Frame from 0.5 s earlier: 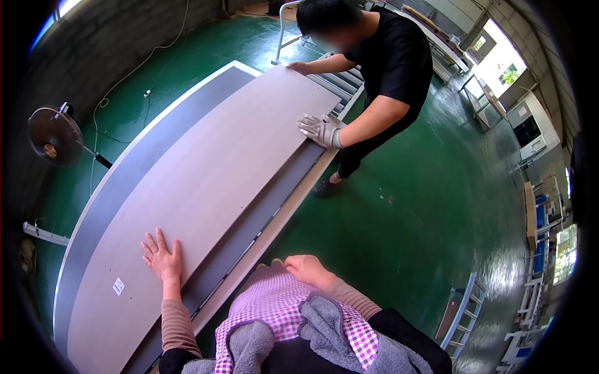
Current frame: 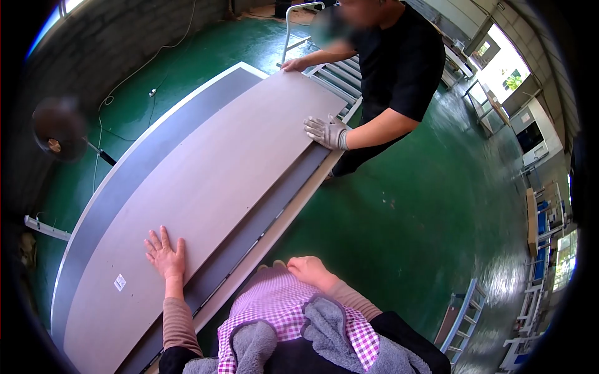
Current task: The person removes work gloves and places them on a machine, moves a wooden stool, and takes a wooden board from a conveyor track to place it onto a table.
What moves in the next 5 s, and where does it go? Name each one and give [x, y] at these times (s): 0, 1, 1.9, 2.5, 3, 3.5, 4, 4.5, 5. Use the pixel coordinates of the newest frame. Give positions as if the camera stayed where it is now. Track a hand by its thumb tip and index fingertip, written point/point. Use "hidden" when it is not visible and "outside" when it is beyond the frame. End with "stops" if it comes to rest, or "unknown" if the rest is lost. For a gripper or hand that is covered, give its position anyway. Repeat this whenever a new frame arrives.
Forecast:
long beige wooden board: [197, 182] [163, 229] [195, 283] [189, 262] [194, 241] [193, 229] [190, 220] [188, 213] [178, 230]
left hand: [181, 242]/[162, 228] [195, 326]/[165, 338] outside/[187, 371] [176, 351]/[160, 356] [178, 343]/[159, 348] [166, 334]/[148, 338] unknown
right hand: [290, 269]/[289, 267] [306, 274]/[303, 267] [319, 269]/[300, 261] [270, 306]/[267, 291] [233, 270]/[232, 246] [225, 264]/[225, 240] unknown

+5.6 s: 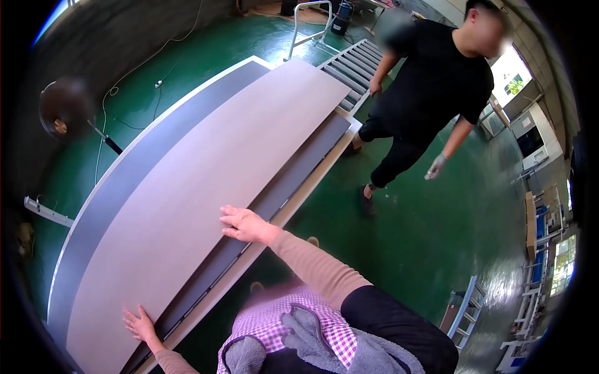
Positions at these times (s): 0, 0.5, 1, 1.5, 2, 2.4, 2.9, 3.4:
long beige wooden board: [192, 173] [238, 139] [259, 117] [278, 98] [292, 78] stops
left hand: [141, 306]/[124, 307] [236, 181]/[205, 181] unknown
right hand: [226, 229]/[222, 213] [337, 123]/[336, 122] [361, 85]/[360, 86] [344, 82]/[342, 85] [316, 61]/[314, 66] [314, 61]/[310, 66] [322, 66]/[317, 70] [321, 66]/[316, 68]

